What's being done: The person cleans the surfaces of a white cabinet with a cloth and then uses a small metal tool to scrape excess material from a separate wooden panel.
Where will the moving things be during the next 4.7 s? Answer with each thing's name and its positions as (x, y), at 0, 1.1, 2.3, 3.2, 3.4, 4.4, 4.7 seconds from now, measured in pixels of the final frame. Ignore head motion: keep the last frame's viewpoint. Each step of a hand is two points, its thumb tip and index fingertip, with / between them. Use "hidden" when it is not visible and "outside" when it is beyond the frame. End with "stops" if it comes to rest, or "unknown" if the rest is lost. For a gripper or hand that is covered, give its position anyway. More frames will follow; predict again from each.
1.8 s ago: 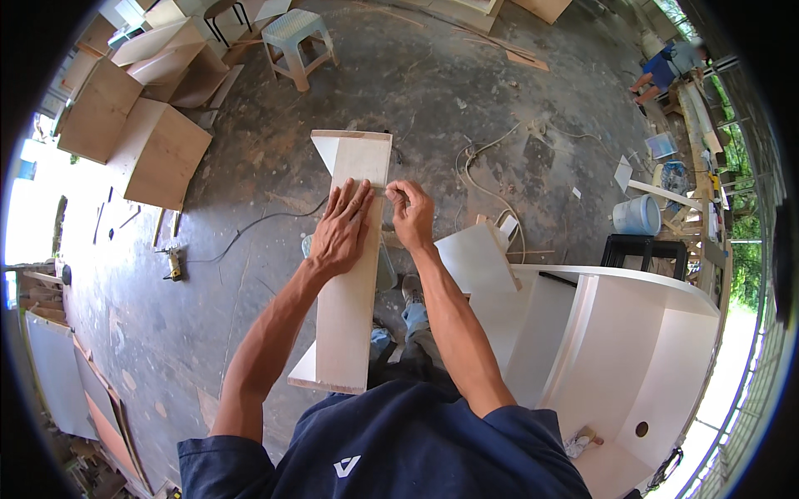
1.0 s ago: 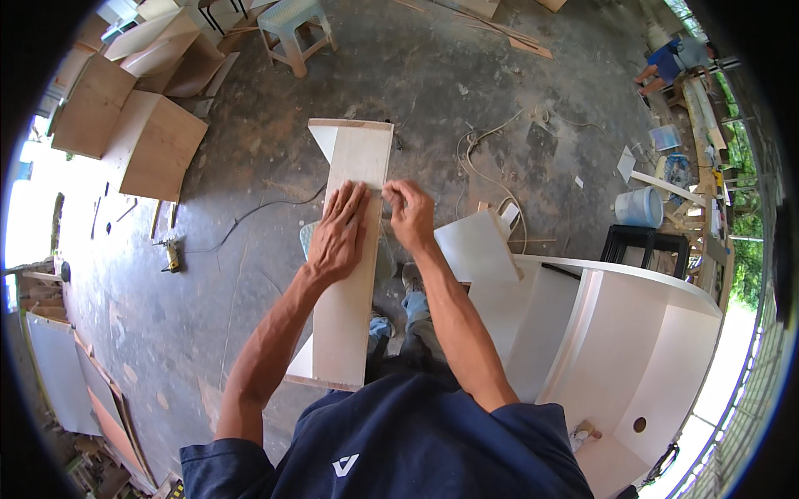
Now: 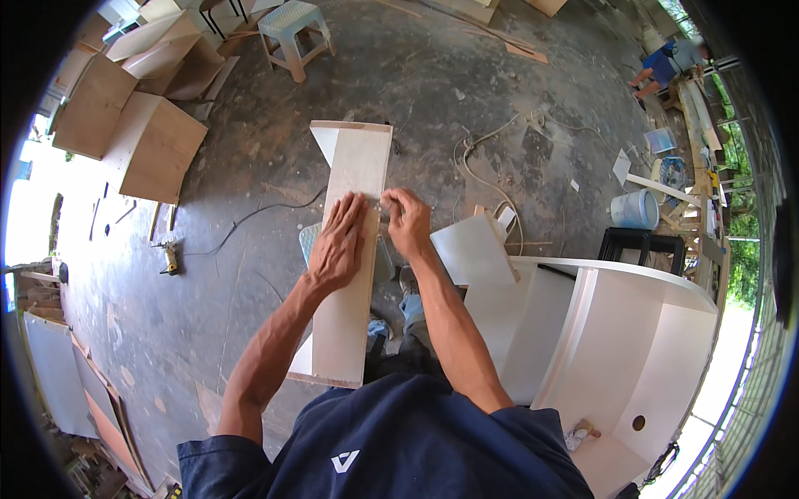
small metal scraper blade: (376, 200) (371, 218) (368, 277) (365, 299) (367, 276) (367, 277) (366, 293)
left hand: (359, 237)/(362, 205) (353, 259)/(358, 227) (347, 308)/(353, 277) (347, 331)/(353, 301) (346, 318)/(354, 285) (359, 310)/(358, 274) (358, 324)/(356, 289)
right hand: (385, 201)/(385, 201) (385, 222)/(383, 222) (379, 270)/(379, 270) (378, 293)/(377, 293) (378, 277)/(378, 277) (379, 281)/(378, 281) (375, 292)/(376, 291)

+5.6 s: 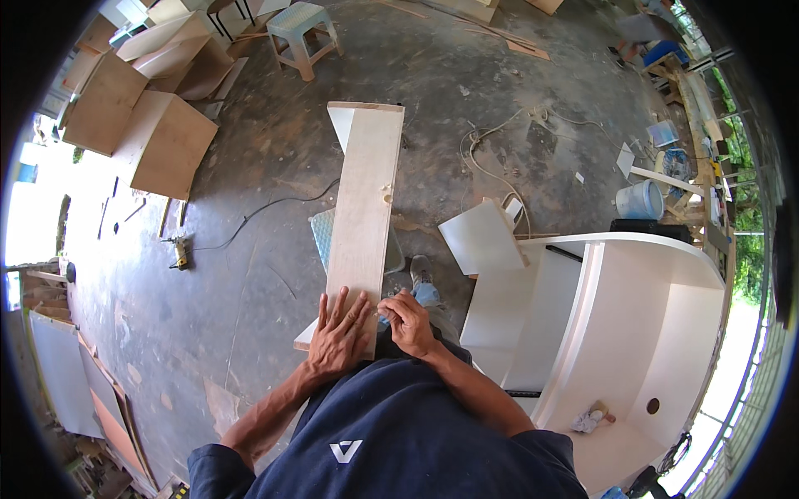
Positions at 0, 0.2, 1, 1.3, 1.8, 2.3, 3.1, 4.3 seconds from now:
small metal scraper blade: (376, 309) (375, 290) (373, 352) (345, 360) (320, 404) (309, 458) (300, 468) (282, 442)
left hand: (366, 333)/(366, 299) (366, 323)/(366, 289) (365, 368)/(359, 335) (321, 378)/(295, 365) (313, 415)/(315, 408) (303, 462)/(305, 456) (293, 474)/(295, 467) (280, 448)/(281, 443)
right hand: (386, 301)/(385, 300) (385, 296)/(385, 296) (378, 349)/(381, 345) (356, 361)/(353, 353) (343, 385)/(327, 375) (354, 281)/(338, 233) (351, 285)/(328, 247) (370, 153)/(376, 112)

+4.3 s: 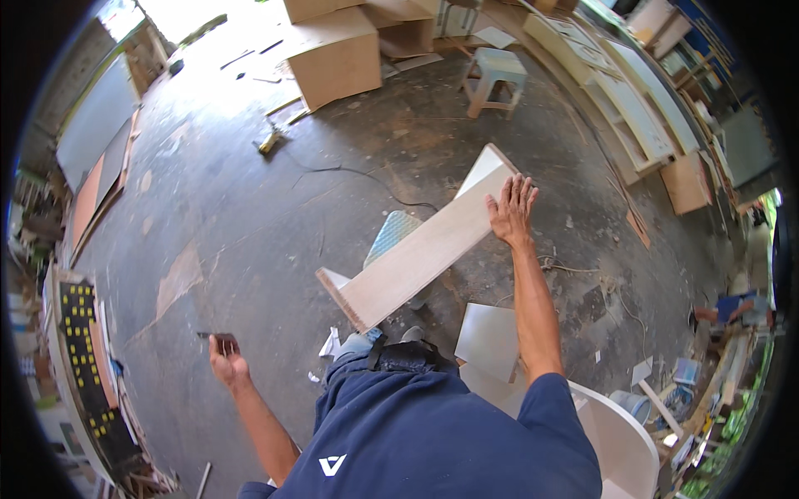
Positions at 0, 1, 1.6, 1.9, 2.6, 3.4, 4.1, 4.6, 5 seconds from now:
small metal scraper blade: (215, 336) (323, 308) (362, 284) (348, 290) (349, 282) (355, 293) (367, 296) (487, 255) (494, 320)
left hand: (208, 338)/(212, 336) (318, 313)/(318, 309) (317, 283)/(312, 271) (330, 272)/(333, 263) (329, 270)/(335, 263) (334, 270)/(338, 267) (331, 270)/(333, 264) (387, 377)/(398, 344) (410, 350)/(410, 306)
right hand: (482, 201)/(508, 179) (340, 295)/(334, 276) (374, 287)/(367, 280) (358, 292)/(357, 286) (360, 283)/(359, 281) (367, 296)/(365, 294) (378, 295)/(377, 293) (490, 260)/(488, 262) (503, 312)/(499, 312)

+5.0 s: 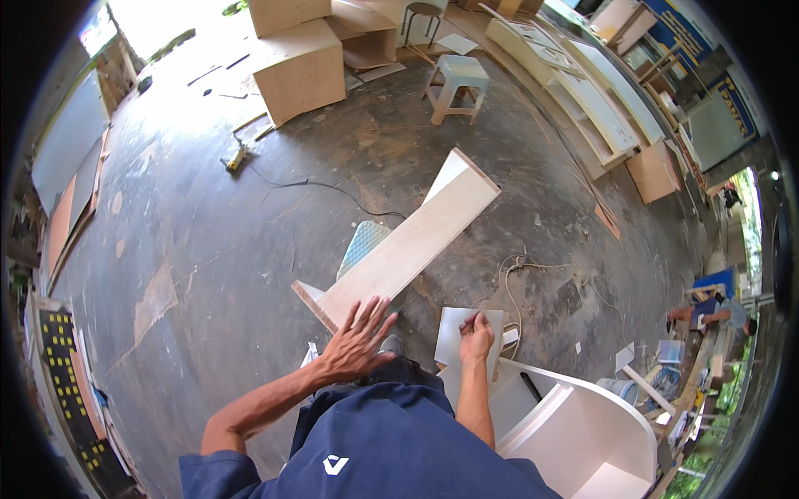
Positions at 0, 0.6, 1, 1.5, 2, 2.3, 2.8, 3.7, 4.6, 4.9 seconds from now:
small metal scraper blade: (472, 321) (479, 306) (472, 181) (470, 172) (463, 175) (461, 175) (460, 180) (442, 191) (328, 307) (332, 315)
left hand: (391, 356)/(388, 312) (459, 220)/(443, 186) (410, 297)/(404, 256) (374, 337)/(368, 297) (375, 337)/(369, 295) unknown
right hand: (480, 312)/(476, 313) (483, 295)/(491, 287) (474, 185)/(476, 181) (473, 177)/(475, 173) (469, 178)/(471, 175) (467, 179)/(467, 178) (464, 186)/(464, 183) (446, 201)/(444, 199) (339, 310)/(339, 308) (349, 311)/(348, 309)

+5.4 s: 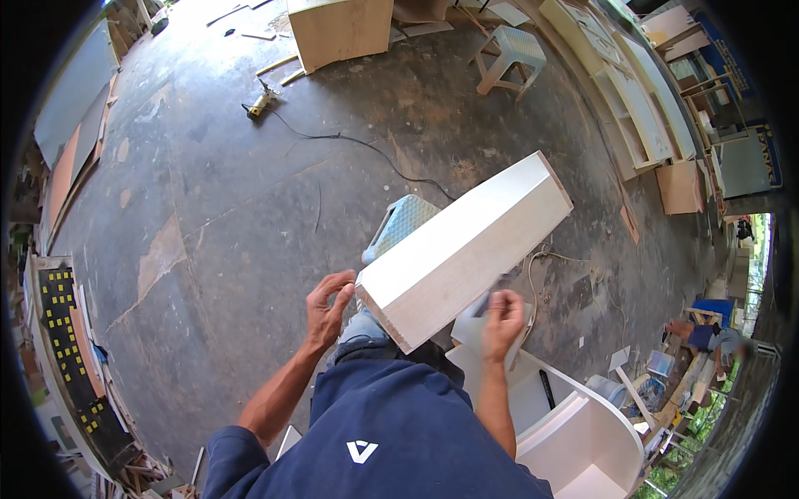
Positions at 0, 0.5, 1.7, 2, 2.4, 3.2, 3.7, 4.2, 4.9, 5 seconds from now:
small metal scraper blade: (492, 294) (367, 287) (366, 278) (365, 277) (365, 278) (358, 283) (415, 338) (485, 376) (506, 344) (531, 296)
left hand: (351, 289)/(349, 272) (353, 294)/(359, 284) (361, 291)/(364, 281) (359, 291)/(363, 280) (359, 289)/(363, 280) (359, 291)/(362, 283) (365, 299)/(361, 299) (380, 265)/(378, 242) (532, 156)/(524, 152) (528, 158)/(521, 152)
right hand: (497, 291)/(494, 293) (375, 293)/(379, 294) (373, 284)/(375, 283) (372, 284)/(374, 283) (371, 283)/(374, 283) (368, 287)/(368, 284) (418, 332)/(422, 332) (499, 365)/(495, 364) (511, 342)/(513, 342) (544, 285)/(546, 284)

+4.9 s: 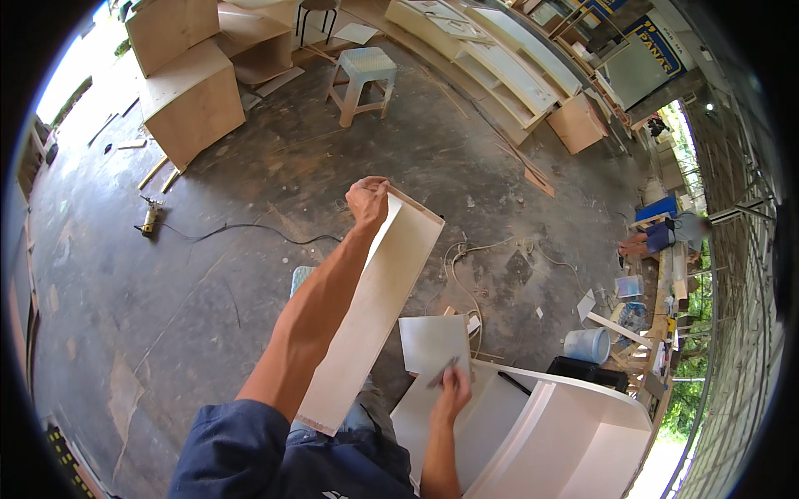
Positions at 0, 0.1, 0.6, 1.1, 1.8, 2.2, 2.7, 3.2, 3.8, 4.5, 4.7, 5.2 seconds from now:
small metal scraper blade: (443, 373) (444, 322) (389, 194) (385, 196) (382, 191) (383, 191) (381, 190) (380, 194) (383, 189) (381, 190) stops
left hand: (389, 183)/(382, 181) (386, 187)/(379, 182) (374, 199)/(373, 189) (374, 194)/(376, 196) (366, 189)/(368, 199) (366, 185)/(366, 195) (369, 185)/(363, 195) (371, 184)/(361, 193) (371, 177)/(367, 189) (368, 183)/(361, 194) stops
right hand: (447, 370)/(450, 367) (451, 307)/(455, 302) (399, 203)/(398, 200) (392, 202)/(392, 197) (386, 200)/(386, 195) (386, 200)/(388, 197) (386, 202)/(388, 199) (387, 200)/(389, 199) (391, 195)/(393, 189) (386, 202)/(387, 199) stops

